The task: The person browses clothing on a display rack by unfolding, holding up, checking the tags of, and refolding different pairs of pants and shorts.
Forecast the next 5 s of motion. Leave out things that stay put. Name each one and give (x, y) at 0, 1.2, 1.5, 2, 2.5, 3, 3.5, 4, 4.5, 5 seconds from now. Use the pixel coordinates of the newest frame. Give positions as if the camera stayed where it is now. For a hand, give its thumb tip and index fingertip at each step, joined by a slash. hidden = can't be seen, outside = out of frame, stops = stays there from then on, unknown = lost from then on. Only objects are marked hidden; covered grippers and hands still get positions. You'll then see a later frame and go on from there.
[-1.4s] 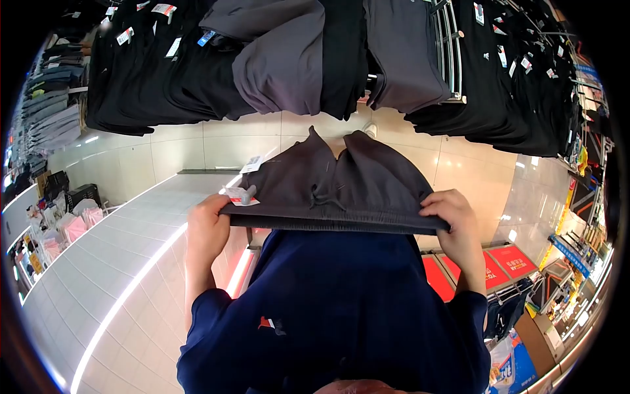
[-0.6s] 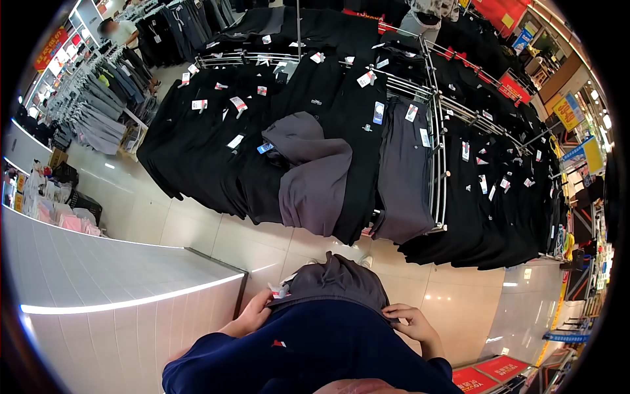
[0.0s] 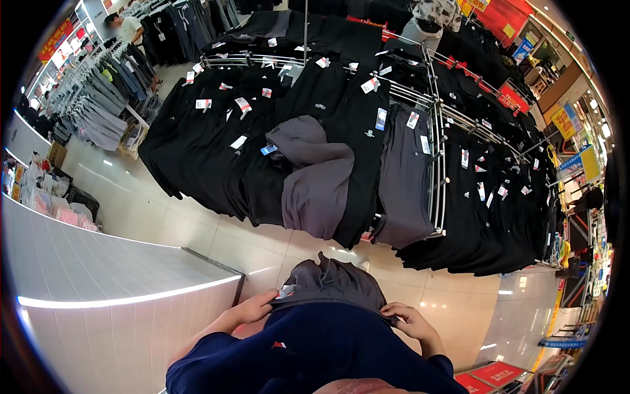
dark gray sweatpants: (330, 284) (334, 270) (340, 264) (371, 233) (357, 216) (337, 228) (339, 223) (338, 241) (378, 229) (414, 221)
left hand: (271, 308)/(278, 298) (235, 237)/(239, 236) (254, 234)/(260, 234) (331, 225)/(330, 224) (343, 242)/(340, 229) (313, 228)/(310, 217) (305, 177)/(307, 173) (369, 175)/(380, 177) (317, 194)/(323, 200) (345, 232)/(342, 248)
right hand: (394, 324)/(384, 315) (434, 282)/(432, 276) (430, 266)/(428, 264) (404, 238)/(408, 229) (351, 261)/(354, 234) (368, 230)/(376, 212) (386, 240)/(381, 218) (390, 230)/(364, 234) (438, 195)/(437, 179) (466, 200)/(469, 184)

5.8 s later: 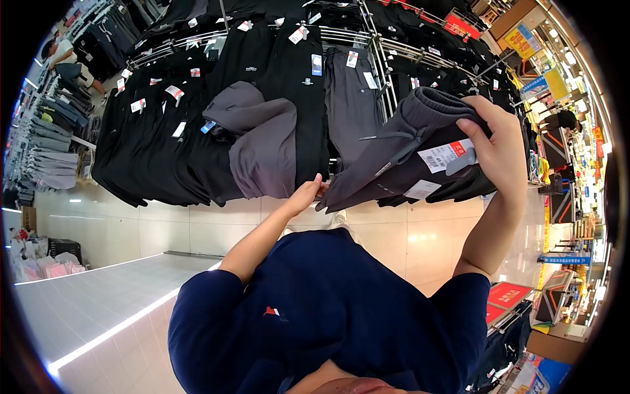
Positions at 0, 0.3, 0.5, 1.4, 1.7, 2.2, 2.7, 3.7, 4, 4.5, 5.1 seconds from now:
dark gray sweatpants: (399, 153) (399, 159) (404, 176) (420, 97) (386, 93) (358, 92) (352, 94) (354, 111) stops
left hand: (318, 173)/(329, 191) (334, 191)/(346, 191) (329, 200)/(339, 192) (356, 121)/(361, 116) unknown
right hand: (460, 120)/(463, 102) (466, 129)/(466, 111) (479, 160)/(479, 142) (481, 18)/(481, 15) unknown

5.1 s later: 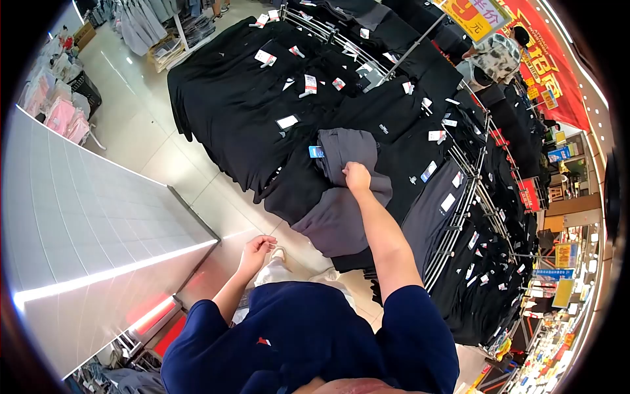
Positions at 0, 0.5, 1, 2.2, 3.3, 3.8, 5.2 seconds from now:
dark gray sweatpants: (345, 187) (377, 169) (423, 298) (386, 335) (388, 334) (377, 319) (342, 340)
left hand: (267, 243)/(274, 241) (276, 233)/(283, 231) (379, 252)/(406, 230) (404, 326)/(405, 319) (403, 357)/(417, 360) (416, 334)/(426, 334) (289, 313)/(302, 304)
right hand: (342, 170)/(347, 170) (472, 151)/(469, 151) (507, 321)/(519, 314) (440, 369)/(437, 369) (429, 348)/(441, 334) (389, 347)/(396, 343) (400, 383)/(405, 374)

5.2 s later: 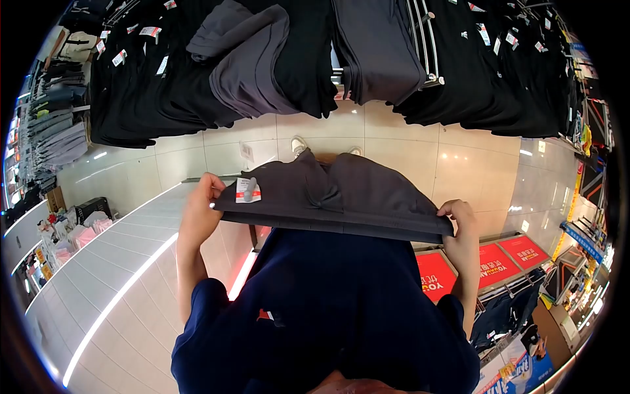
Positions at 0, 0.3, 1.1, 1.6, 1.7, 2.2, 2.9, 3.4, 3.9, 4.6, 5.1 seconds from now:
dark gray sweatpants: (333, 197) (337, 198) (342, 197) (345, 184) (349, 183) (396, 134) (391, 92) (349, 138) (337, 151) (346, 137) (392, 114)
left hand: (220, 207)/(221, 189) (260, 233)/(267, 221) (246, 207)/(254, 198) (264, 208)/(271, 199) (246, 180)/(253, 172) (299, 104)/(310, 98) (366, 138)/(375, 101) (299, 135)/(315, 113) (274, 84)/(289, 62) (292, 38)/(308, 37) (316, 108)/(334, 115)
right hand: (449, 232)/(446, 215) (417, 256)/(411, 242) (437, 233)/(442, 228) (409, 245)/(413, 234) (424, 223)/(426, 217) (477, 159)/(474, 151) (383, 169)/(401, 118) (394, 136)/(416, 122) (415, 202)/(436, 153) (447, 74)/(444, 36) (505, 142)/(520, 99)

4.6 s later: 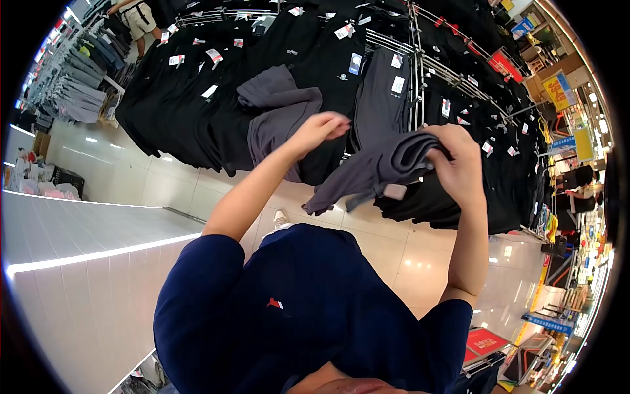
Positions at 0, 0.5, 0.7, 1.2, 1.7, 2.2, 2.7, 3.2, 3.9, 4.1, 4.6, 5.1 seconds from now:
dark gray sweatpants: (379, 167) (389, 180) (408, 181) (445, 186) (465, 182) (424, 93) (397, 76) (381, 96) (383, 117) stops
left hand: (340, 118)/(347, 122) (328, 175)/(336, 186) (345, 176)/(351, 176) (349, 183)/(353, 180) (378, 190)/(382, 188) (380, 89)/(382, 87) (365, 68)/(364, 67) (356, 80)/(357, 78) (369, 102)/(367, 86) (368, 103)/(367, 88) (361, 147)/(366, 133) (277, 115)/(264, 95)
right hand: (426, 150)/(427, 132) (445, 167)/(451, 151) (474, 161)/(480, 150) (525, 195)/(528, 184) (538, 157)/(540, 146) (465, 32)/(469, 35) (421, 26)/(422, 27) (394, 49)/(396, 48) (395, 93)/(392, 79) (380, 120)/(374, 106) (395, 156)/(397, 150) (386, 220)/(385, 214)

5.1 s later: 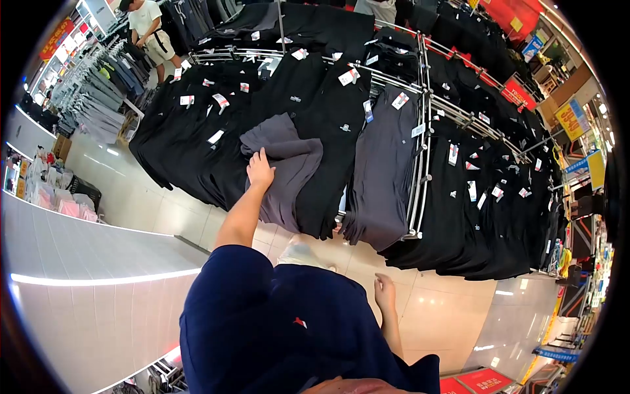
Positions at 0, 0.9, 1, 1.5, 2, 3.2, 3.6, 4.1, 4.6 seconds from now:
dark gray sweatpants: (285, 165) (285, 165) (285, 165) (285, 165) (287, 163) (314, 260) (301, 270) (311, 290) (315, 257)
left hand: (275, 169)/(263, 149) (266, 139)/(259, 141) (268, 141)/(264, 141) (274, 149)/(264, 139) (275, 153)/(269, 150) (263, 290)/(267, 298) (301, 229)/(320, 210) (312, 263)/(323, 262) (302, 250)/(316, 231)
right hand: (377, 279)/(377, 272) (315, 288)/(319, 283) (318, 291)/(321, 286) (319, 291)/(324, 287) (320, 306)/(324, 304) (345, 258)/(341, 233) (309, 286)/(302, 247) (334, 302)/(324, 265) (333, 282)/(336, 270)

